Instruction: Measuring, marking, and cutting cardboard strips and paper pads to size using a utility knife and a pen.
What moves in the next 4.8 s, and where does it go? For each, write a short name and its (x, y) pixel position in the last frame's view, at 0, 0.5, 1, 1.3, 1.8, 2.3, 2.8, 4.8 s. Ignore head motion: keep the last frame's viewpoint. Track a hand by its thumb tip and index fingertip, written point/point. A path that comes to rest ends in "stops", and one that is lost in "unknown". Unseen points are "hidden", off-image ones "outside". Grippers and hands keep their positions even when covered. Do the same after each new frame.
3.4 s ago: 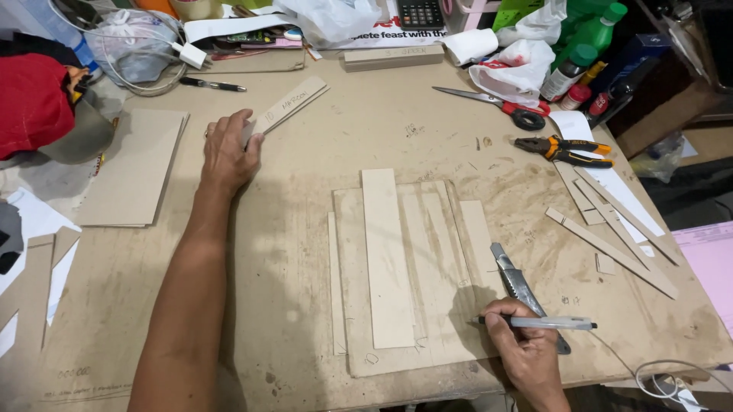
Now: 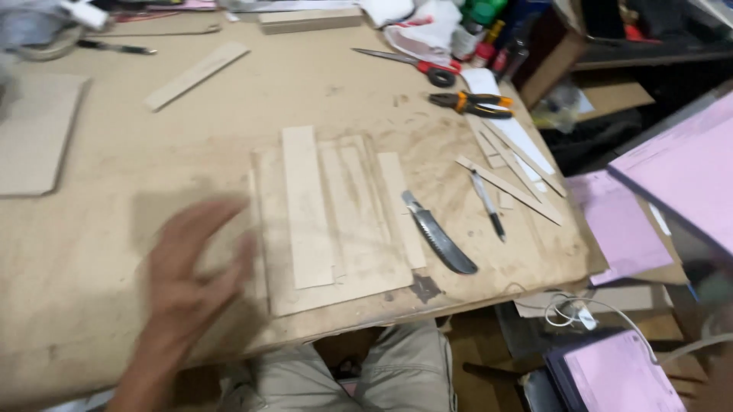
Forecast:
pink paper pad: hidden (447, 204) (237, 218) (184, 179) (272, 185) (506, 234) (512, 253) (455, 313)
gray utility knife: (440, 235) (440, 235) (440, 235) (425, 227) (471, 227) stops
wide plain cardboard strip: (307, 206) (307, 206) hidden hidden hidden (304, 208) (290, 181) (130, 222)
left hand: (252, 236)/(241, 206) (395, 202)/(394, 159) (170, 275)/(163, 226) (111, 274)/(105, 208) (193, 310)/(209, 268) (337, 261)/(253, 201) (288, 238)/(253, 204) (294, 280)/(223, 229)

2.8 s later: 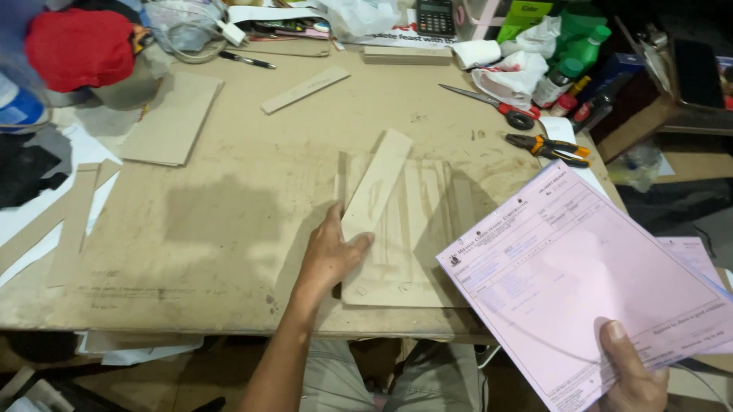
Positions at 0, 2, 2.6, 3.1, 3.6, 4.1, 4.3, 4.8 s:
pink paper pad: (584, 286) (505, 343) (569, 280) (550, 285) (471, 238) (456, 241) (463, 242) (475, 246)
wide plain cardboard strip: (376, 187) (243, 196) (243, 196) (243, 196) (243, 196) (183, 205) (202, 307) (202, 307)
glue-stained cardboard sheet: (401, 232) (401, 232) (369, 218) (293, 206) (305, 211) (305, 211) (305, 211) (292, 215)
left hand: (369, 234)/(341, 201) (364, 274)/(313, 217) (313, 252)/(308, 225) (235, 241)/(229, 220) (268, 229)/(221, 208) (176, 219)/(161, 216) (279, 223)/(276, 202) (348, 213)/(343, 209)
right hand: (610, 322)/(645, 292) (544, 365)/(538, 358) (589, 303)/(550, 302) (583, 304)/(593, 278) (496, 254)/(499, 228) (487, 249)/(484, 234) (492, 251)/(494, 232) (501, 252)/(497, 247)

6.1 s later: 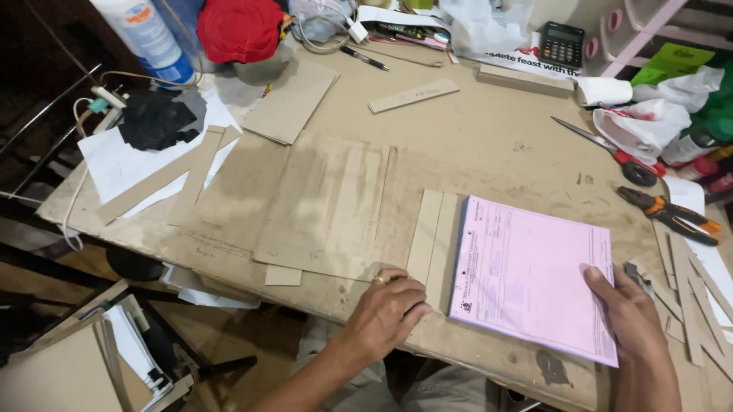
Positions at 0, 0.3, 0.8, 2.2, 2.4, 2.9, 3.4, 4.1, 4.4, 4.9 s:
pink paper pad: (534, 278) (530, 276) (513, 268) (513, 269) (510, 268) (512, 271) (512, 270) (502, 262) stops
left hand: (432, 310)/(428, 304) (432, 305)/(428, 304) (417, 269)/(422, 243) (421, 249)/(421, 229) (422, 249)/(422, 230) (423, 249)/(425, 232) (423, 251)/(427, 233) (442, 299)/(442, 269) (440, 302)/(432, 264) (442, 303)/(434, 271)
right hand: (584, 270)/(584, 260) (582, 271)/(595, 261) (562, 261)/(575, 252) (561, 263)/(571, 251) (560, 262)/(568, 251) (560, 264)/(570, 254) (560, 263)/(568, 253) (569, 244)/(581, 235) (568, 232)/(573, 209) (575, 235)/(589, 227)

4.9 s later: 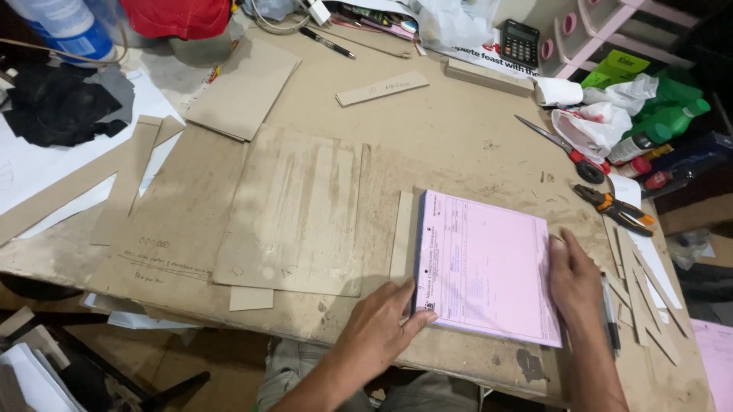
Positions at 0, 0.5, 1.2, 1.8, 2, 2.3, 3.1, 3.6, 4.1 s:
clear pen with black grip: (609, 314) (609, 314) (609, 314) (609, 314) (609, 314) (609, 314) (609, 314) (627, 320) (648, 327)
thin cardboard strip: (633, 285) (633, 285) (633, 285) (701, 312) (641, 296) (540, 280) (446, 286) (347, 201) (383, 192)
left hand: (432, 316)/(419, 280) (397, 338)/(406, 304) (412, 340)/(411, 314) (415, 348)/(416, 319) (419, 344)/(425, 317) (496, 349)/(491, 314) (474, 319)/(474, 319) (397, 237)/(395, 229) (411, 226)/(406, 222)
right hand: (556, 240)/(564, 230) (552, 311)/(562, 283) (653, 318)/(655, 311) (707, 343)/(706, 328) (652, 333)/(654, 321) (558, 328)/(553, 310) (501, 369)/(514, 337) (619, 319)/(619, 304) (645, 344)/(645, 335)

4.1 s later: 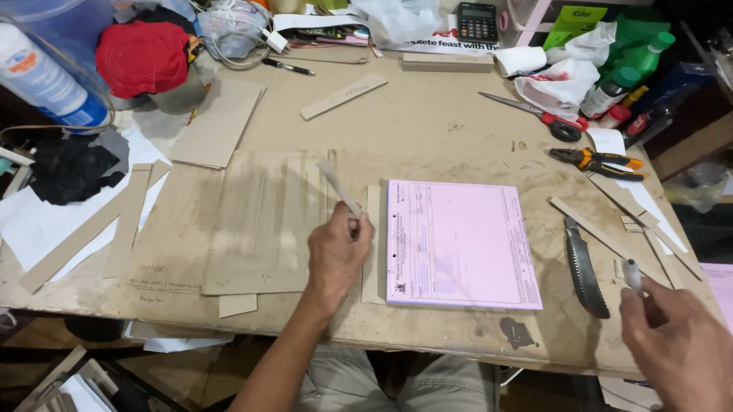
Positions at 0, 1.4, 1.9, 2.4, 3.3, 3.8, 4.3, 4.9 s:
clear pen with black grip: (633, 277) (537, 239) (523, 231) (517, 228) (514, 231) (412, 226) stops
thin cardboard strip: (341, 192) (388, 211) stops
left hand: (366, 218)/(363, 215) (390, 233)/(394, 226) (390, 238)/(393, 220) (390, 235)/(395, 221) (392, 235)/(396, 222) (391, 227)/(395, 215) stops
right hand: (630, 294)/(635, 286) (541, 260)/(540, 232) (523, 250)/(518, 227) (529, 247)/(529, 229) (521, 245)/(518, 230) (430, 240)/(418, 234) (425, 237)/(414, 231) (430, 242)/(415, 238)

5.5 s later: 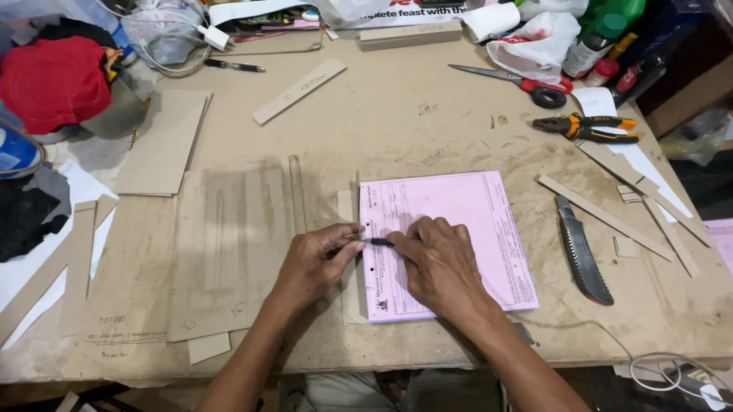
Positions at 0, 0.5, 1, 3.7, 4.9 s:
clear pen with black grip: (384, 241) (379, 235) (390, 242) (590, 240) (590, 240)
thin cardboard strip: (359, 223) (357, 222) (358, 225) hidden (268, 309)
orange and black pliers: (583, 128) (583, 128) (583, 128) (577, 127) (549, 138)
right hand: (405, 250)/(390, 246) (405, 249)/(387, 237) (418, 256)/(402, 247) (575, 146)/(596, 106) (677, 177)/(655, 174)

